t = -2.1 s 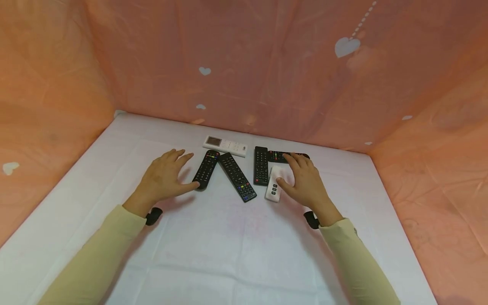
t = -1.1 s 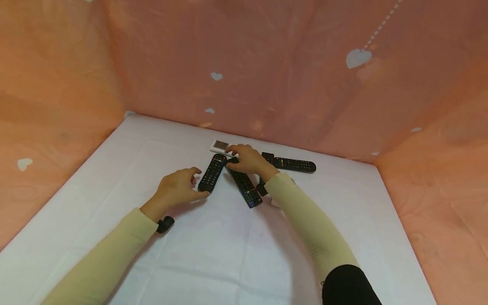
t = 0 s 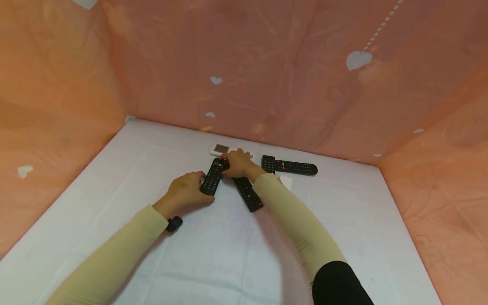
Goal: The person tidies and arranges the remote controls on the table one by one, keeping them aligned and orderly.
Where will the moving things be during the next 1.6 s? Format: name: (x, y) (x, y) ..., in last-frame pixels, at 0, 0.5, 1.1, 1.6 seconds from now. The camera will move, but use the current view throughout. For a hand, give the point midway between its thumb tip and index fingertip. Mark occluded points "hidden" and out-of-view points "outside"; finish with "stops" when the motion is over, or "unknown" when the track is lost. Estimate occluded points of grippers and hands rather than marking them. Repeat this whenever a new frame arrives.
black remote with rounded ends: (213, 176) (210, 182) (207, 188) (205, 190)
left hand: (206, 191) (203, 198) (201, 206) (198, 207)
right hand: (217, 166) (212, 170) (209, 176) (209, 178)

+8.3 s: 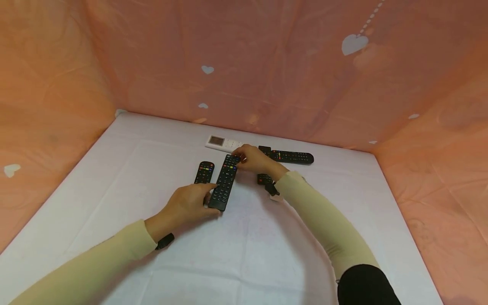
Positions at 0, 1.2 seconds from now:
right hand: (231, 161) (219, 164)

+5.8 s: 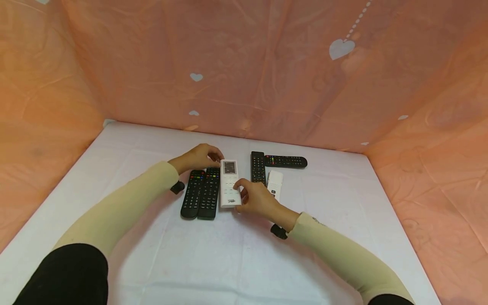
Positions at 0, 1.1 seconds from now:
white remote with display screen: (230, 183) (227, 193)
left hand: (219, 163) (220, 173)
right hand: (232, 200) (227, 212)

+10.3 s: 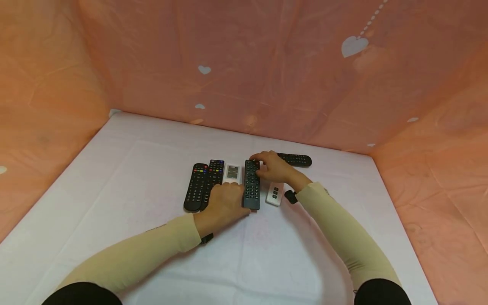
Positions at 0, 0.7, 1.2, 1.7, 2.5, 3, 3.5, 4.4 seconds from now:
small white three-button remote: (275, 190) (275, 190) (275, 190) (275, 190) (275, 190) (278, 186) (279, 187) (284, 186)
left hand: (242, 204) (240, 205) (240, 204) (248, 202) (266, 197) (266, 200) (265, 200) (272, 195)
right hand: (250, 165) (247, 170) (246, 172) (250, 168) (280, 172) (280, 175) stops

